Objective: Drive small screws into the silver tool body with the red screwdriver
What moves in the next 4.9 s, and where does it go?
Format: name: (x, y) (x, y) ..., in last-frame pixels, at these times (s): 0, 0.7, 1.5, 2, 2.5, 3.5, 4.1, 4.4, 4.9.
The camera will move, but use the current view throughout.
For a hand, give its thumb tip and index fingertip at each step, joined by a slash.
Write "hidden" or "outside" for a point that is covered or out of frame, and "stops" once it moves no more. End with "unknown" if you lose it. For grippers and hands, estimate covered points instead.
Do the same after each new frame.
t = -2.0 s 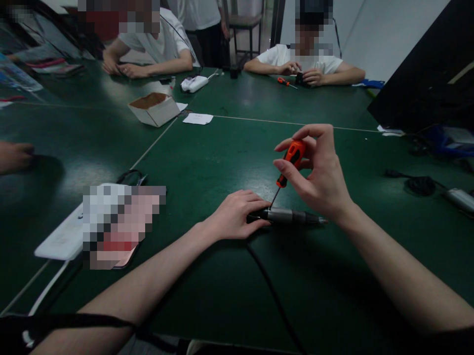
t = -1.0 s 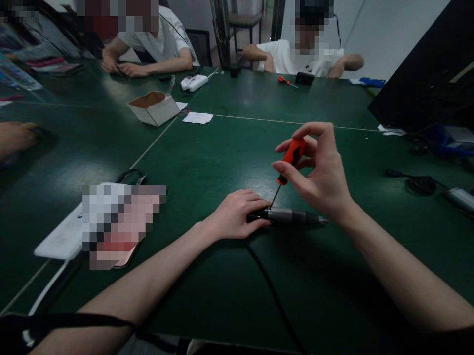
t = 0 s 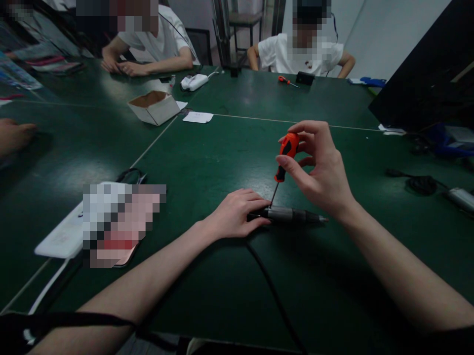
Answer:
red and black screwdriver: (285, 162) (288, 157) (285, 158) (288, 158) (297, 156) (282, 196) (289, 173) (303, 149) (292, 155)
right hand: (279, 161)/(288, 135) (282, 155)/(293, 131) (283, 154)/(290, 131) (286, 152)/(292, 131) (288, 152)/(306, 132) (272, 204)/(273, 207) (281, 185)/(275, 172) (291, 154)/(298, 127) (280, 155)/(294, 133)

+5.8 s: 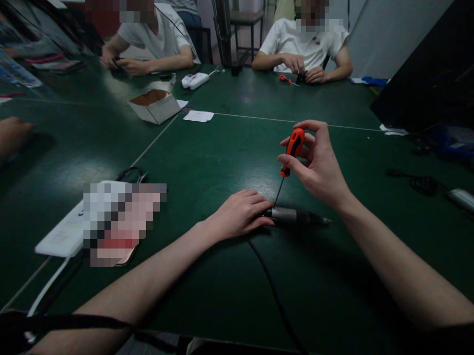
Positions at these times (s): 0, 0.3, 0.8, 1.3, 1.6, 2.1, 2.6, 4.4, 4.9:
red and black screwdriver: (290, 157) (288, 156) (288, 156) (292, 171) (285, 191) (284, 191) (293, 186) hidden (322, 211)
silver and black corded tool: (286, 214) (286, 214) (286, 214) (286, 214) (286, 215) (286, 215) (285, 217) outside outside
left hand: (274, 223)/(271, 210) (274, 223)/(271, 210) (274, 223)/(271, 209) (274, 223)/(272, 209) (274, 223)/(273, 209) (274, 225)/(271, 211) (272, 228)/(272, 210) (269, 208)/(268, 200) (265, 205)/(266, 201)
right hand: (280, 159)/(294, 133) (287, 155)/(287, 128) (289, 155)/(287, 125) (281, 179)/(283, 174) (275, 204)/(283, 204) (278, 199)/(278, 202) (287, 197)/(286, 196) unknown

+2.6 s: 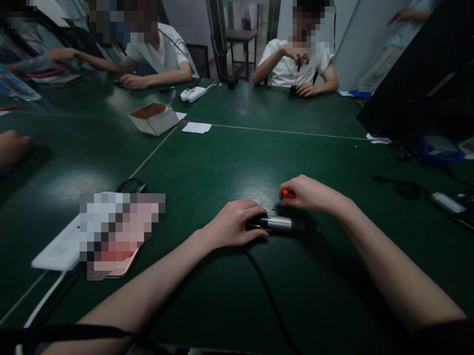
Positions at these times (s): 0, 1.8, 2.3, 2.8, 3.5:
red and black screwdriver: (288, 194) hidden (316, 218) (279, 203) (275, 204)
silver and black corded tool: (281, 224) outside stops
left hand: (269, 235)/(269, 217) (266, 215)/(264, 208) (262, 213)/(263, 208) (261, 213)/(264, 209) (261, 204)/(261, 212)

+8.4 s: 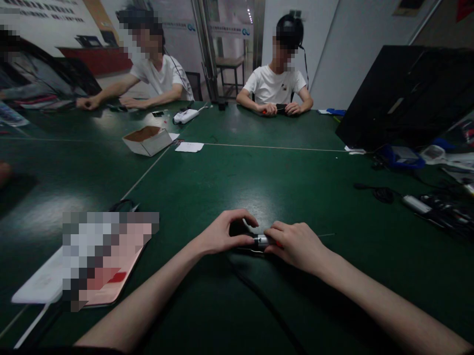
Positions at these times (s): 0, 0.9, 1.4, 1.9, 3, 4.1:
red and black screwdriver: hidden (293, 183) (279, 196) (266, 200) (263, 204) (257, 210)
left hand: (255, 241)/(257, 229) (254, 248)/(255, 235) (256, 247)/(255, 237) stops
right hand: (267, 249)/(267, 239) (279, 192)/(270, 179) (260, 181)/(274, 181) (252, 210)/(261, 197) (251, 214)/(257, 201) (250, 221)/(247, 211)

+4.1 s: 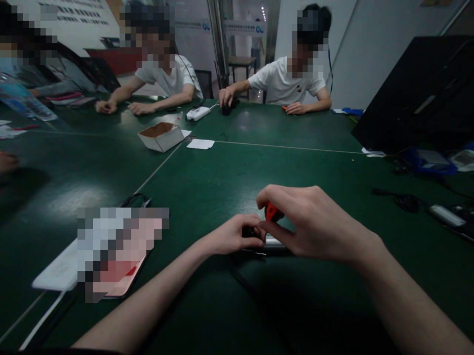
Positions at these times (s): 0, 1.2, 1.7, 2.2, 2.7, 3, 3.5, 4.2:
left hand: (266, 246)/(263, 243) (270, 246)/(268, 244) (270, 246)/(270, 242) (271, 245)/(269, 241) (271, 246)/(270, 239) stops
right hand: (264, 224)/(261, 213) (272, 226)/(265, 216) (272, 224)/(269, 215) (272, 226)/(271, 210) (268, 222)/(275, 210) (281, 220)/(271, 208) (277, 220)/(269, 207) (280, 217)/(271, 208)

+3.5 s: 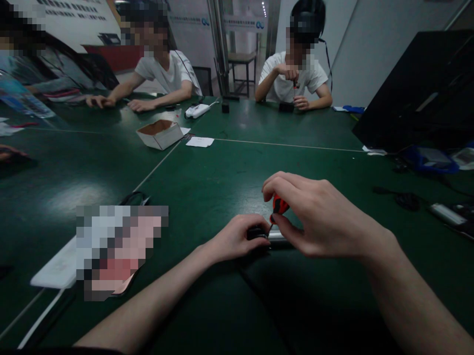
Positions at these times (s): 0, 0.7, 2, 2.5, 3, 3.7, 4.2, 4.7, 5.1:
right hand: (277, 218)/(268, 205) (280, 215)/(270, 206) (271, 218)/(271, 204) (278, 218)/(269, 207) (272, 221)/(270, 209) (279, 216)/(271, 207) (283, 221)/(273, 213) (278, 222)/(274, 210) (271, 218)/(277, 211)

